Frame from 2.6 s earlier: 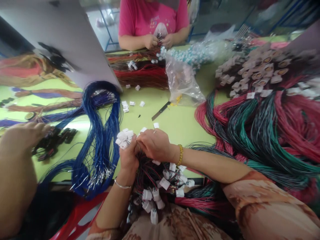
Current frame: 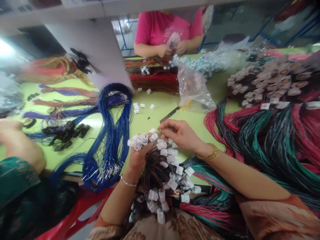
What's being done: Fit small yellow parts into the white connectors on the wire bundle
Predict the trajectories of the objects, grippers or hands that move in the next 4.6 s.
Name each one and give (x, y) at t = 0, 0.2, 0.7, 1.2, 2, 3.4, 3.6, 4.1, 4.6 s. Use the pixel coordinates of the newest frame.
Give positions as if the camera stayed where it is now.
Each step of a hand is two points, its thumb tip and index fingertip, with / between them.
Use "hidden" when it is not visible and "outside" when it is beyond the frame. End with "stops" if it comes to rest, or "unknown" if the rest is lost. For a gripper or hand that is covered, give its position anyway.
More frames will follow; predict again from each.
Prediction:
right hand: (160, 131)/(159, 132) (160, 134)/(156, 138) (159, 136)/(161, 137) (152, 146)/(145, 143) (186, 110)/(184, 110) (165, 120)/(164, 120) (160, 127)/(159, 124) (157, 134)/(153, 138) (155, 139)/(146, 138)

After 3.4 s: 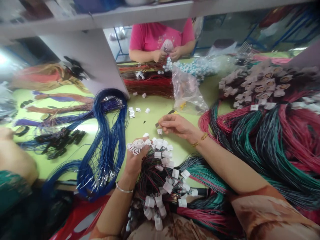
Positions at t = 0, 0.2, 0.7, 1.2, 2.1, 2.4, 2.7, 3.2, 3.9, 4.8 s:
right hand: (159, 125)/(159, 124) (154, 131)/(154, 128) (151, 138)/(148, 142) (150, 143)/(141, 142) (178, 113)/(177, 114) (177, 111)/(178, 110) (155, 127)/(157, 127) (150, 139)/(146, 142) (149, 142)/(148, 143) (174, 114)/(176, 117)

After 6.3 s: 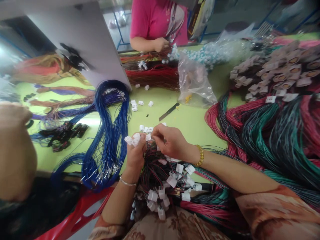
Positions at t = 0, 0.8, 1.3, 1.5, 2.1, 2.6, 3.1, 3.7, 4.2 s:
left hand: (147, 134)/(146, 140) (146, 134)/(144, 132) (149, 137)/(149, 131) (149, 137)/(148, 133) (149, 136)/(146, 134) (154, 138)/(153, 142) (165, 175)/(169, 180) (164, 177)/(170, 183) (156, 144)/(155, 140)
right hand: (154, 135)/(155, 139) (177, 107)/(174, 107) (178, 106)/(180, 107) (171, 108)/(174, 105) (154, 131)/(153, 128) (163, 119)/(161, 119) (160, 138)/(159, 140) (158, 137)/(151, 137) (157, 125)/(157, 126)

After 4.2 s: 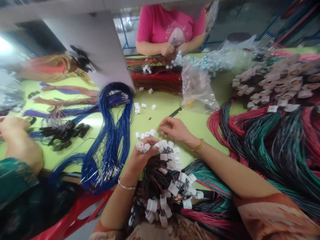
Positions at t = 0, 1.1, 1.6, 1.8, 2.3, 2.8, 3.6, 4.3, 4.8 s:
left hand: (159, 147)/(158, 143) (152, 141)/(148, 139) (159, 144)/(150, 142) (156, 142)/(151, 145) (157, 145)/(154, 141) (157, 145)/(154, 139) (154, 139)/(153, 141) (150, 136)/(150, 138) (150, 136)/(150, 140)
right hand: (160, 129)/(160, 129) (155, 148)/(142, 138) (183, 111)/(180, 111) (181, 112)/(179, 113) (161, 129)/(161, 127) (156, 138)/(154, 142) (183, 110)/(179, 110) (169, 116)/(172, 117) (156, 134)/(157, 133)

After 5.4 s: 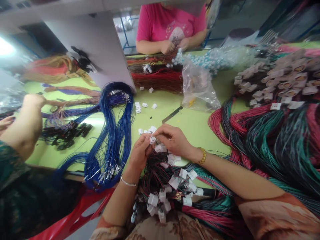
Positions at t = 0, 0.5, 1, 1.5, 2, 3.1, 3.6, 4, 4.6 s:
clear plastic bag of yellow parts: (198, 87) (198, 87) (198, 87) (198, 87) (198, 87) (198, 87) (201, 84) (212, 63) (177, 62)
right hand: (156, 136)/(154, 138) (155, 142)/(150, 141) (176, 116)/(172, 116) (178, 115)/(173, 113) (180, 114)/(178, 112) (205, 106)/(202, 106) (204, 104)/(201, 104) (206, 86)/(196, 85) (198, 104)/(197, 101)

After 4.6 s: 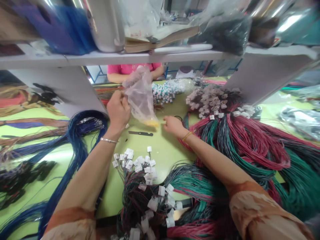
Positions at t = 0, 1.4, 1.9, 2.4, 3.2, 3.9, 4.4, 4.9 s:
clear plastic bag of yellow parts: (141, 97) (130, 119) (121, 122) (130, 121) (94, 135) (107, 125) (109, 157) (117, 167)
left hand: (126, 100)/(128, 101) (128, 134)/(127, 130) (110, 132)/(108, 129) unknown
right hand: (166, 124)/(165, 122) (150, 132)/(143, 132) (143, 132)/(143, 106) (131, 135)/(129, 134) (121, 161)/(117, 152) (131, 142)/(128, 139) (130, 154)/(132, 157) (175, 124)/(175, 123)

